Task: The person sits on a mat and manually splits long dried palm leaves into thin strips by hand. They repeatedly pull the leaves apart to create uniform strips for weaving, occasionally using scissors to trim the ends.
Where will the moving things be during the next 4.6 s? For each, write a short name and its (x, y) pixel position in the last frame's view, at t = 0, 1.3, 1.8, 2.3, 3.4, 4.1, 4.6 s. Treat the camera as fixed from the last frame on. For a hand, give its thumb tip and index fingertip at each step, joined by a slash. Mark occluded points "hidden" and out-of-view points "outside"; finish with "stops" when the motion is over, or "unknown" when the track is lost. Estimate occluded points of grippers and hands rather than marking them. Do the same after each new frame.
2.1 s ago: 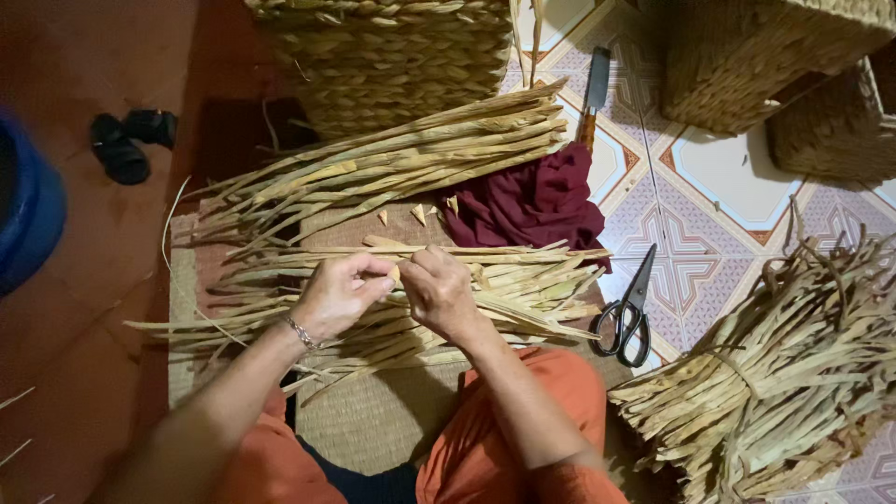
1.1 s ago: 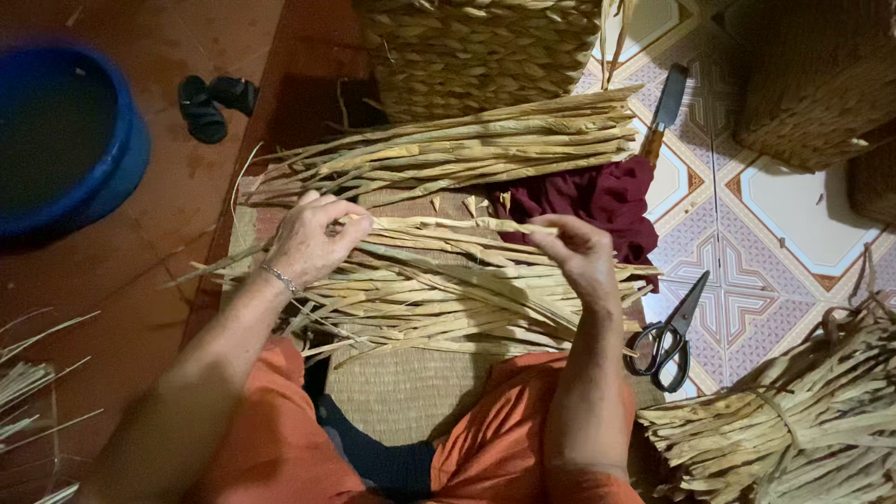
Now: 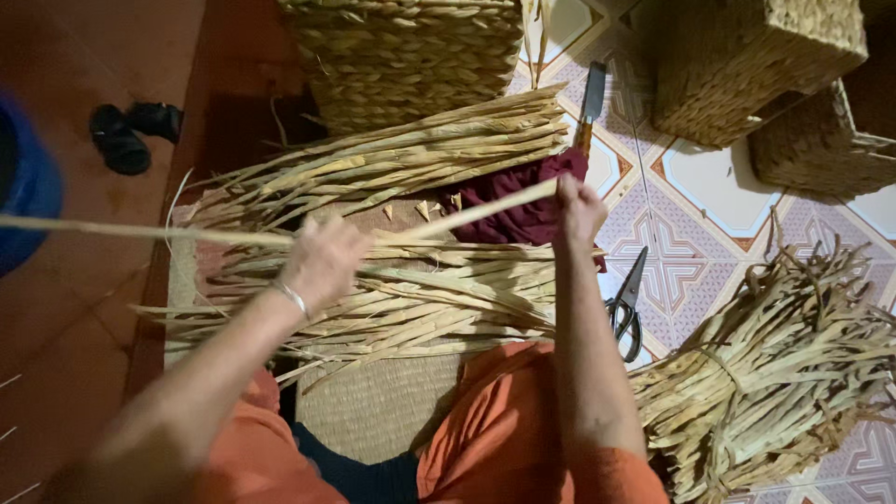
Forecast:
dried palm leaf strip: hidden (421, 226) (373, 229) (402, 246) (496, 297) (483, 384) (346, 167)
left hand: (357, 247)/(368, 248) (400, 235)/(414, 233) (359, 225)/(361, 226) (419, 250)/(421, 247) (519, 283)/(520, 304) (473, 414)/(467, 437) (266, 187)/(279, 172)
right hand: (564, 177)/(560, 181) (560, 198)/(558, 190) (467, 238)/(473, 236) (422, 249)/(425, 231) (598, 157)/(594, 155) (699, 199)/(696, 193) (584, 163)/(586, 157)

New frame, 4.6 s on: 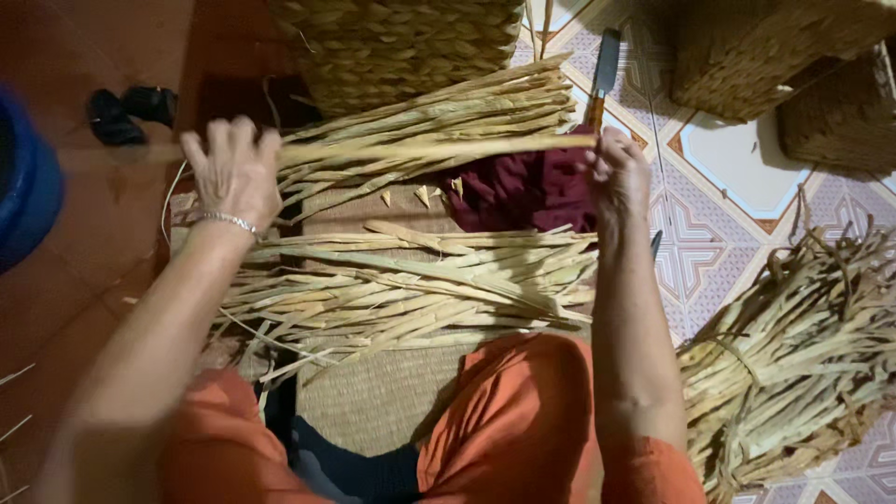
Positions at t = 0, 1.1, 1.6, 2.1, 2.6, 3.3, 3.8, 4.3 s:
wide pale dried palm leaf strip: (413, 267) (321, 208) (190, 220) (190, 201) (330, 246) (349, 248) (214, 254) (353, 278)
left hand: (267, 173)/(281, 156) (369, 219)/(373, 199) (347, 228)/(349, 208) (336, 220)/(341, 210) (363, 245)/(355, 236) (384, 241)/(385, 248) (384, 228)/(389, 222) (399, 254)/(397, 251)
right hand: (603, 140)/(606, 133) (484, 223)/(481, 193) (421, 237)/(411, 208) (407, 254)/(409, 257) (407, 241)/(399, 218) (430, 232)/(431, 230) stops

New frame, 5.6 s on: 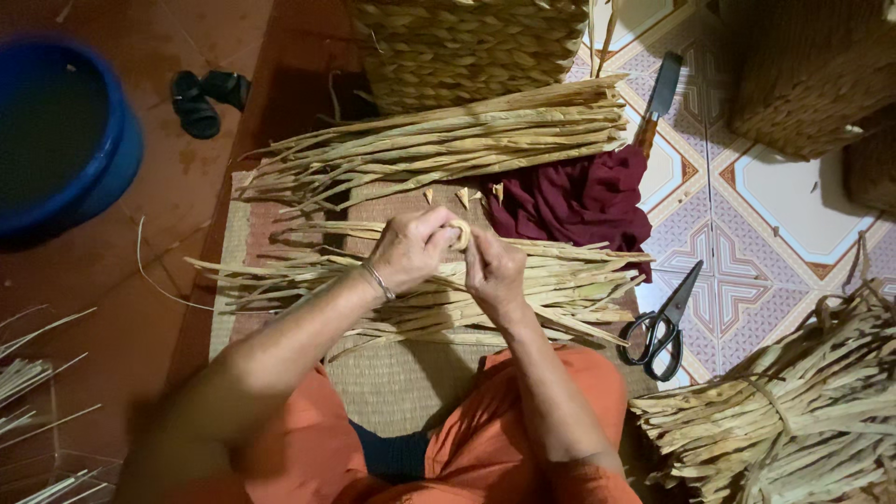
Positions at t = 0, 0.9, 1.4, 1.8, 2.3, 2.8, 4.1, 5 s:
wide pale dried palm leaf strip: (420, 252) (285, 149) (392, 250) (288, 228) (432, 248) (447, 248) (320, 170) (387, 232)
left hand: (455, 225)/(456, 226) (412, 209)/(418, 198) (435, 236)/(438, 231) (428, 220)/(427, 215) (454, 248)/(454, 222) (461, 248)/(461, 235) (416, 210)/(426, 208) (423, 223)/(426, 226)
right hand: (469, 240)/(465, 228) (470, 241)/(462, 229) (477, 231)/(474, 224) (465, 230)/(466, 226) (473, 237)/(472, 229) (472, 234)/(472, 231) (473, 244)/(481, 250) (474, 232)/(478, 232)

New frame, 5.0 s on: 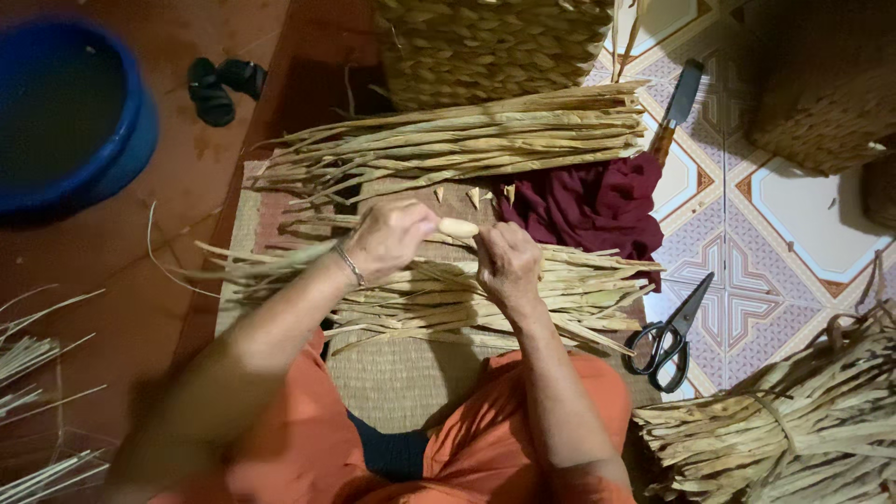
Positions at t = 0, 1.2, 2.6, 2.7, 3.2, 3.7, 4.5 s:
wide pale dried palm leaf strip: (392, 232) (499, 249) (368, 199) (363, 191) (364, 180) (443, 231) (455, 237)
left hand: (428, 225)/(430, 227) (507, 252)/(506, 255) (452, 231)/(472, 220) (441, 232)/(459, 211) (423, 223)/(442, 214) (436, 240)/(438, 212) (443, 252)/(438, 228)
right hand: (479, 235)/(483, 236) (500, 245)/(493, 241) (492, 247)/(489, 238) (488, 255)/(487, 253) (477, 256)/(479, 262) (481, 248)/(485, 254) (478, 251)/(479, 249)

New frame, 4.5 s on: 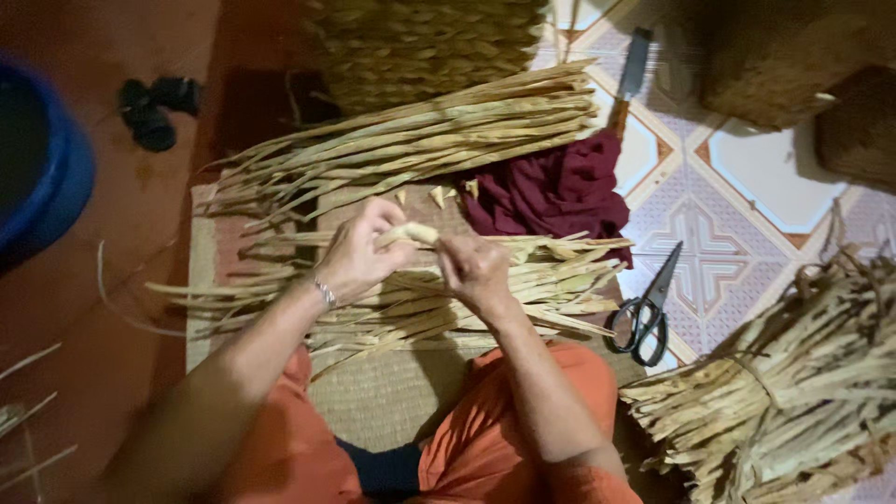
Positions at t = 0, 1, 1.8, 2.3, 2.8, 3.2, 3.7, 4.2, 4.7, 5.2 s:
wide pale dried palm leaf strip: (416, 232) (433, 255) (427, 238) (403, 232) (429, 239) (417, 224) (432, 245) (440, 245) (436, 240) (419, 231)
left hand: (405, 249)/(397, 225) (434, 270)/(440, 240) (411, 240)/(421, 237) (385, 226)/(393, 223) (403, 252)/(404, 259) (399, 219)/(396, 210) (428, 258)/(421, 256) (438, 254)/(442, 226) (432, 239)/(433, 235) (395, 243)/(387, 219)
right hand: (440, 245)/(441, 242) (444, 251)/(438, 242) (453, 238)/(449, 236) (436, 239)/(428, 216) (451, 235)/(452, 236) (437, 237)/(436, 229) (443, 241)/(440, 238) (450, 243)/(451, 236) (443, 243)/(444, 239) (482, 230)/(457, 257)

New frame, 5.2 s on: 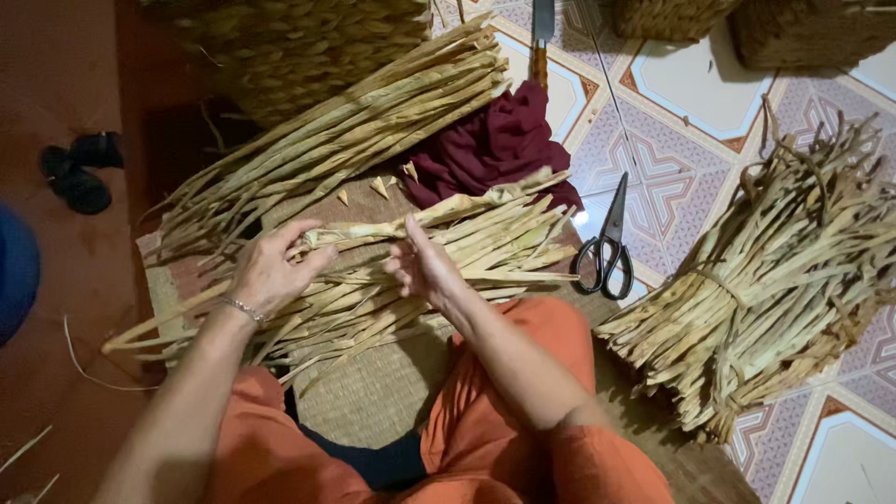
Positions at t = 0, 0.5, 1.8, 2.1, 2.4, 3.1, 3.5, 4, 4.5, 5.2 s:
wide pale dried palm leaf strip: (350, 234) (346, 273) (432, 325) (391, 353) (394, 342) (447, 388) (454, 412) (428, 374) (301, 133) hidden
dried palm leaf strip: hidden hidden (340, 250) (340, 250) (340, 250) (340, 250) (340, 250) (340, 250) (340, 250) (366, 231)
left hand: (327, 252)/(314, 230) (295, 305)/(303, 289) (462, 305)/(464, 299) (460, 304)/(458, 311) (467, 284)/(471, 304) (463, 386)/(456, 393) (439, 468)/(439, 466) (356, 432)/(384, 417) (190, 192)/(181, 169) (376, 239)/(380, 230)
right hand: (413, 218)/(397, 251) (531, 160)/(515, 159) (511, 196)/(506, 197) (470, 213)/(463, 218) (472, 239)/(474, 233) (570, 199)/(573, 191) (643, 147)/(642, 145) (678, 102)/(672, 105) (510, 46)/(519, 51) (558, 147)/(557, 152)

